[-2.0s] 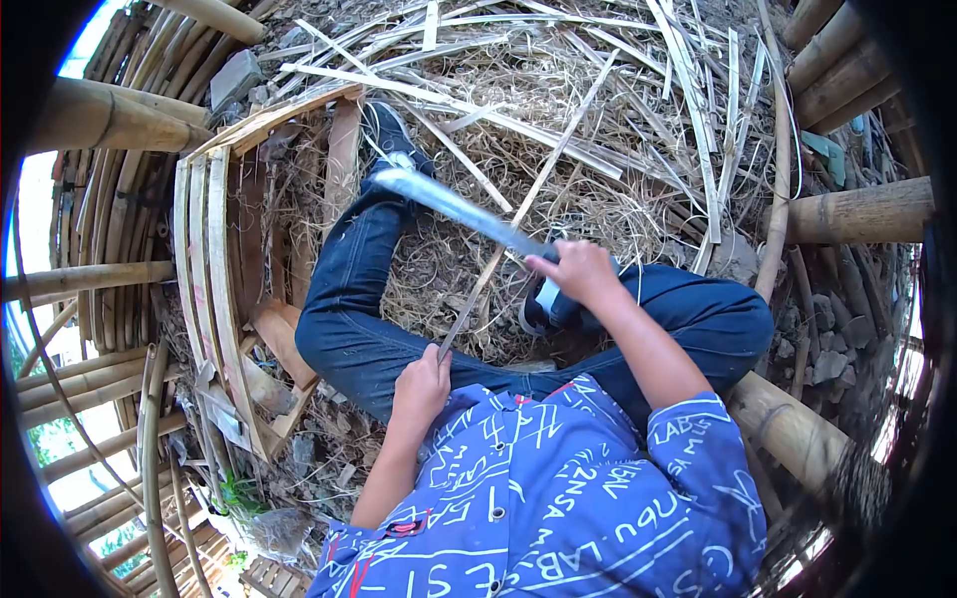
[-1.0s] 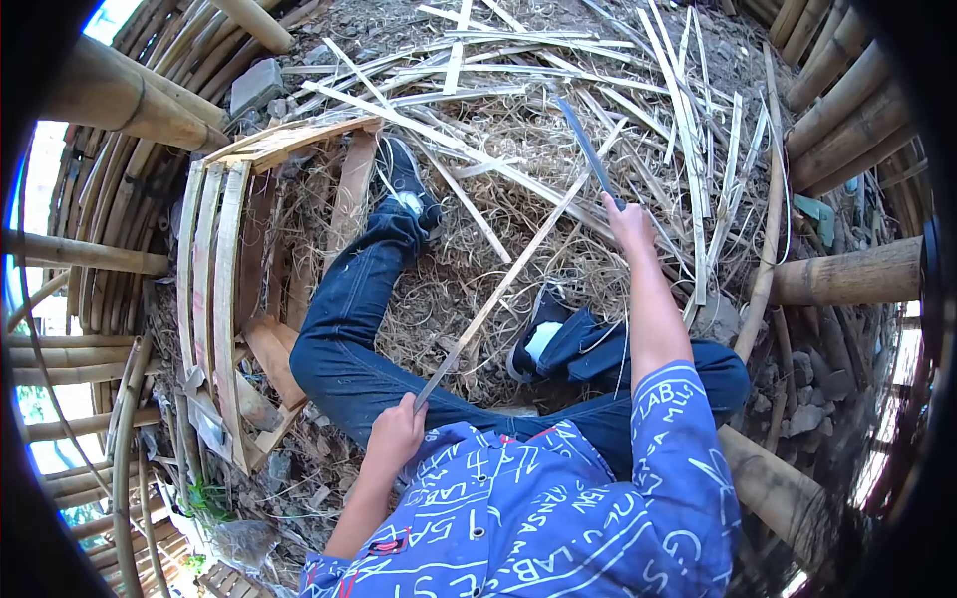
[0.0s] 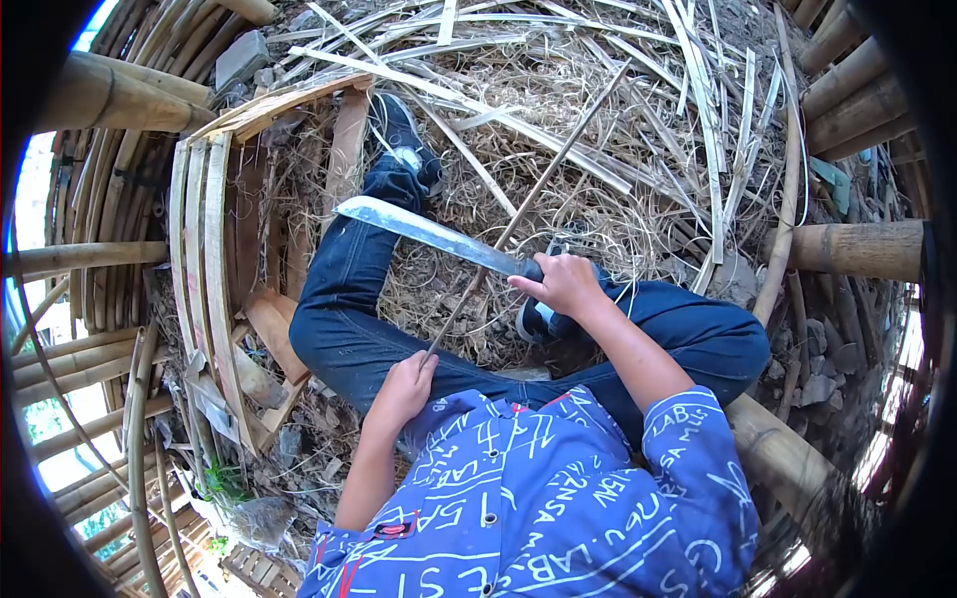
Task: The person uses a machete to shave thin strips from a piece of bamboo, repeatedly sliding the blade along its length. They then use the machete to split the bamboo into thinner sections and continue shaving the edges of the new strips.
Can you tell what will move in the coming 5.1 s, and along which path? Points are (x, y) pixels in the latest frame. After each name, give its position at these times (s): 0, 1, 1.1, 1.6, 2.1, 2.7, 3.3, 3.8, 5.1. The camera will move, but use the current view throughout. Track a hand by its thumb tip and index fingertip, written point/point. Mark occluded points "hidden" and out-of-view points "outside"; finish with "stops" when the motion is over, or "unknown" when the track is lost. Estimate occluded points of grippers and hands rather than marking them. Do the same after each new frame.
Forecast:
machete with dark handle: (461, 245) (471, 238) (496, 208) (615, 135) (598, 149) (438, 281) (600, 135) (498, 188) (499, 198)
long split bamboo slat: (520, 214) (518, 221) (513, 227) (500, 242) (516, 233) (520, 229) (517, 234) (516, 228) (511, 236)
left hand: (434, 354)/(428, 363) (436, 354)/(427, 366) (431, 357)/(424, 367) (410, 376)/(403, 386) (425, 372)/(412, 382) (431, 365)/(418, 375) (426, 373)/(412, 380) (425, 367)/(413, 379) (422, 365)/(412, 377)
right hand: (510, 278)/(546, 273) (531, 268)/(563, 256) (552, 248)/(583, 244) (639, 176)/(657, 193) (609, 191)/(601, 229) (485, 318)/(519, 318) (620, 172)/(638, 191) (544, 249)/(557, 265) (544, 239)/(576, 242)

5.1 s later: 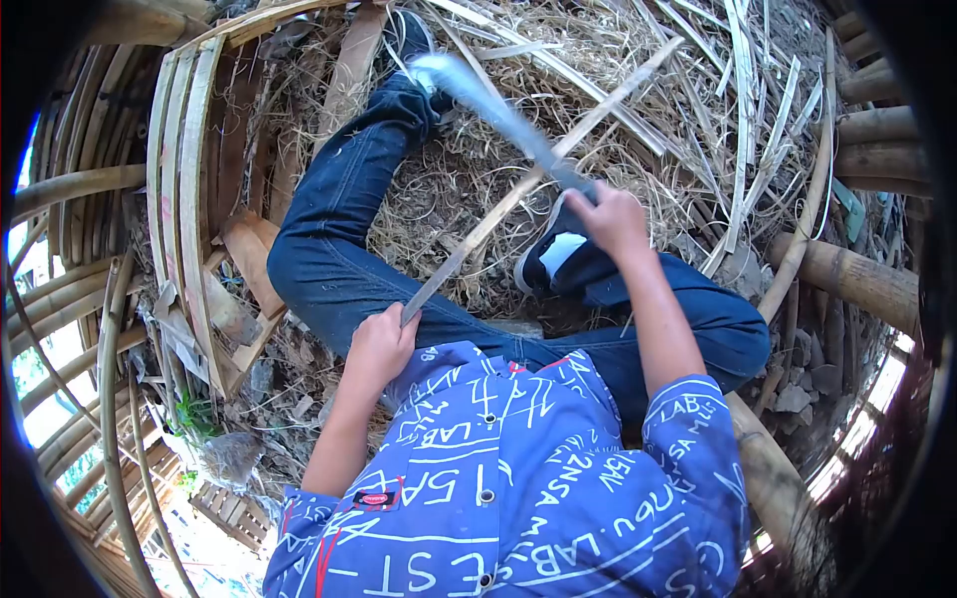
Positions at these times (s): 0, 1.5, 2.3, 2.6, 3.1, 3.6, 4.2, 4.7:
machete with dark handle: (523, 136) (544, 139) (579, 107) (437, 189) (450, 205) (482, 172) (482, 162) (499, 152)
right hand: (567, 190)/(598, 199) (579, 190)/(606, 207) (602, 175)/(608, 198) (489, 249)/(516, 258) (498, 244)/(538, 240) (537, 216)/(575, 217) (532, 212)/(569, 214) (546, 199)/(579, 208)

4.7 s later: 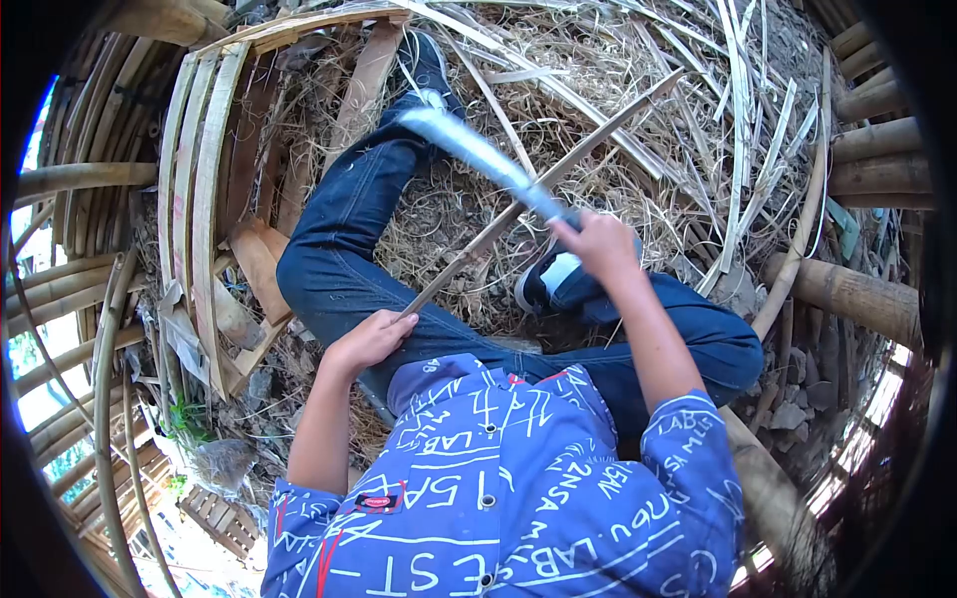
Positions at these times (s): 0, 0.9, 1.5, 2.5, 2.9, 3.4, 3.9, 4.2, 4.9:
machete with dark handle: (505, 173) (545, 158) (548, 156) (593, 137) (587, 147) (642, 136) (703, 143) (719, 146) (622, 193)
long split bamboo slat: (534, 191) (542, 184) (543, 184) (544, 200) (540, 201) (528, 213) (523, 282) (506, 224) (500, 125)
left hand: (418, 313)/(402, 336) (425, 306)/(407, 331) (421, 309)/(407, 335) (413, 327)/(398, 350) (405, 329)/(391, 353) (385, 353)/(369, 376) (331, 424)/(325, 425) (320, 394)/(318, 401) (356, 340)/(354, 363)
right hand: (549, 219)/(580, 228) (586, 205)/(615, 214) (591, 203)/(620, 205) (623, 184)/(644, 196) (626, 198)/(647, 208) (666, 180)/(686, 196) (714, 191)/(722, 212) (733, 189)/(741, 220) (638, 231)/(595, 265)

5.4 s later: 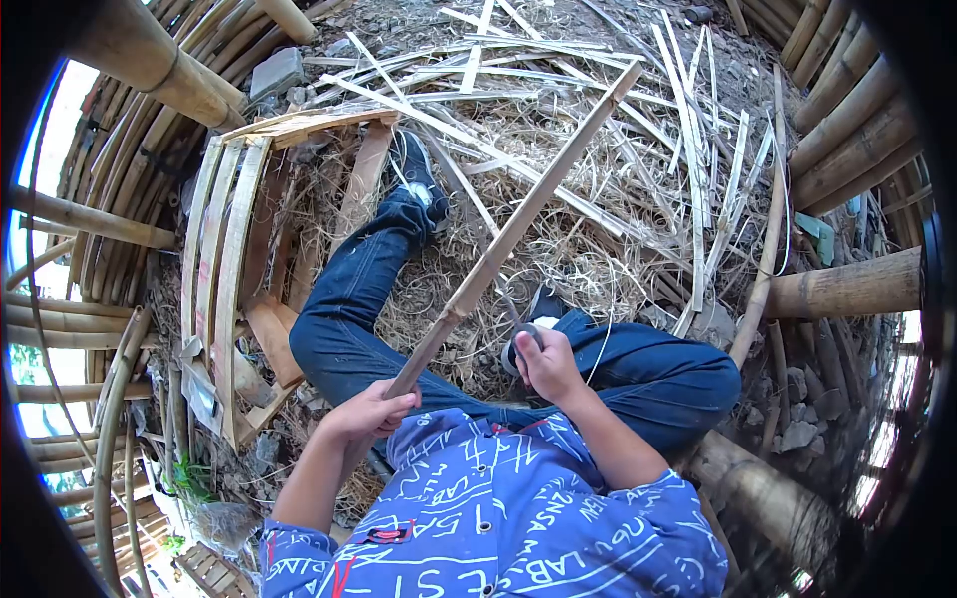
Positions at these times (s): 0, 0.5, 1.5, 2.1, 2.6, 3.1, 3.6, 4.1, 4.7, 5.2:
machete with dark handle: (505, 296) (450, 295) (465, 273) (518, 238) (543, 221) (633, 174) (468, 274) (456, 303) (504, 258) (500, 253)
long split bamboo slat: (511, 233) (509, 262) (517, 270) (521, 283) (517, 297) (535, 315) (530, 252) (510, 265) (498, 286) (500, 291)
left hand: (414, 392)/(416, 400) (449, 412)/(434, 401) (444, 423)/(431, 409) (440, 433)/(426, 420) (424, 452)/(410, 439) (392, 479)/(384, 464) (434, 432)/(419, 422) (450, 402)/(438, 415) (431, 419)/(421, 434) (430, 426)/(419, 442)
right hand: (525, 323)/(521, 350) (496, 328)/(530, 324) (514, 311)/(544, 308) (558, 279)/(586, 281) (577, 264)/(601, 273) (653, 230)/(663, 248) (512, 337)/(530, 345) (496, 347)/(522, 356) (542, 292)/(571, 293) (540, 288)/(566, 288)

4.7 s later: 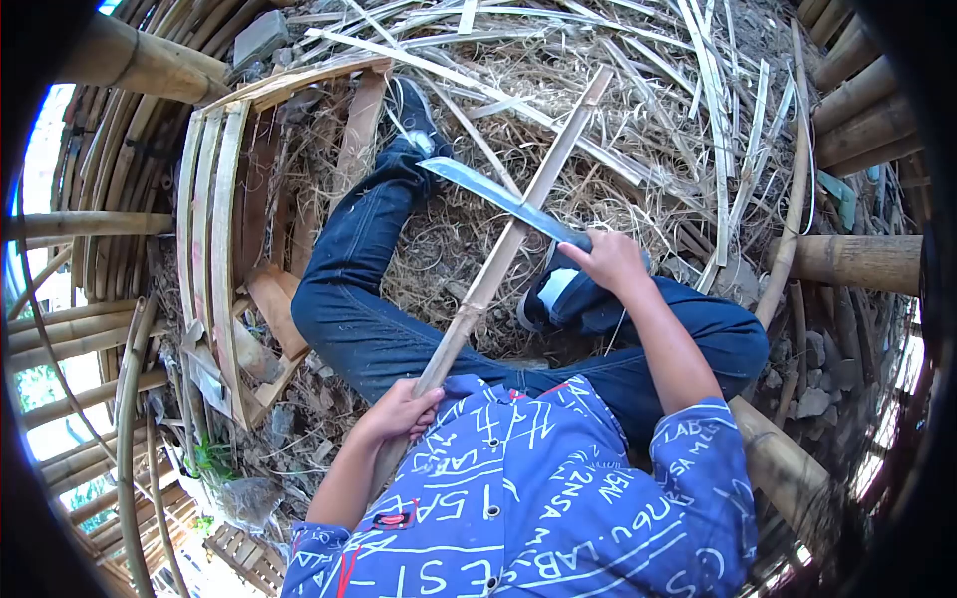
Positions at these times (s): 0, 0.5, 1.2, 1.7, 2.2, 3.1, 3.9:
machete with dark handle: (516, 206) (511, 202) (493, 213) (508, 199) (529, 180) (583, 157) (598, 159)
long split bamboo slat: (511, 238) (514, 244) (505, 246) (504, 245) (510, 260) (503, 262) (492, 262)
left hand: (443, 388)/(434, 404) (442, 395)/(432, 413) (422, 404)/(412, 421) (422, 407)/(412, 421) (412, 418)/(406, 431) (389, 414)/(390, 426) (366, 415)/(358, 431)
right hand: (560, 243)/(590, 244) (557, 239)/(585, 238) (543, 254)/(579, 250) (552, 238)/(584, 235) (573, 222)/(601, 224) (616, 198)/(640, 210) (628, 199)/(648, 218)

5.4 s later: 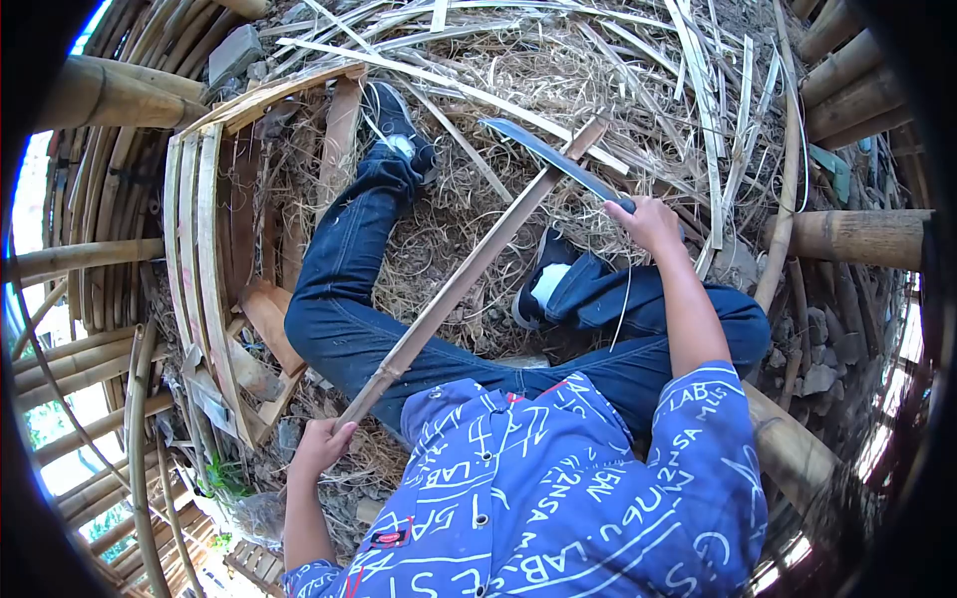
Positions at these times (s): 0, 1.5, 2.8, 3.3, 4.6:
machete with dark handle: (568, 166) (567, 138) (659, 103) (686, 66) (566, 232)
long split bamboo slat: (476, 265) (473, 256) (481, 248) (481, 231) (437, 181)
left hand: (353, 421)/(345, 440) (333, 427)/(323, 441) (318, 433)/(307, 443) (306, 435)/(295, 443) (402, 339)/(397, 345)
right hand: (604, 202)/(629, 213) (608, 186)/(636, 200) (702, 155)/(722, 174) (729, 132)/(745, 156) (589, 246)/(573, 282)

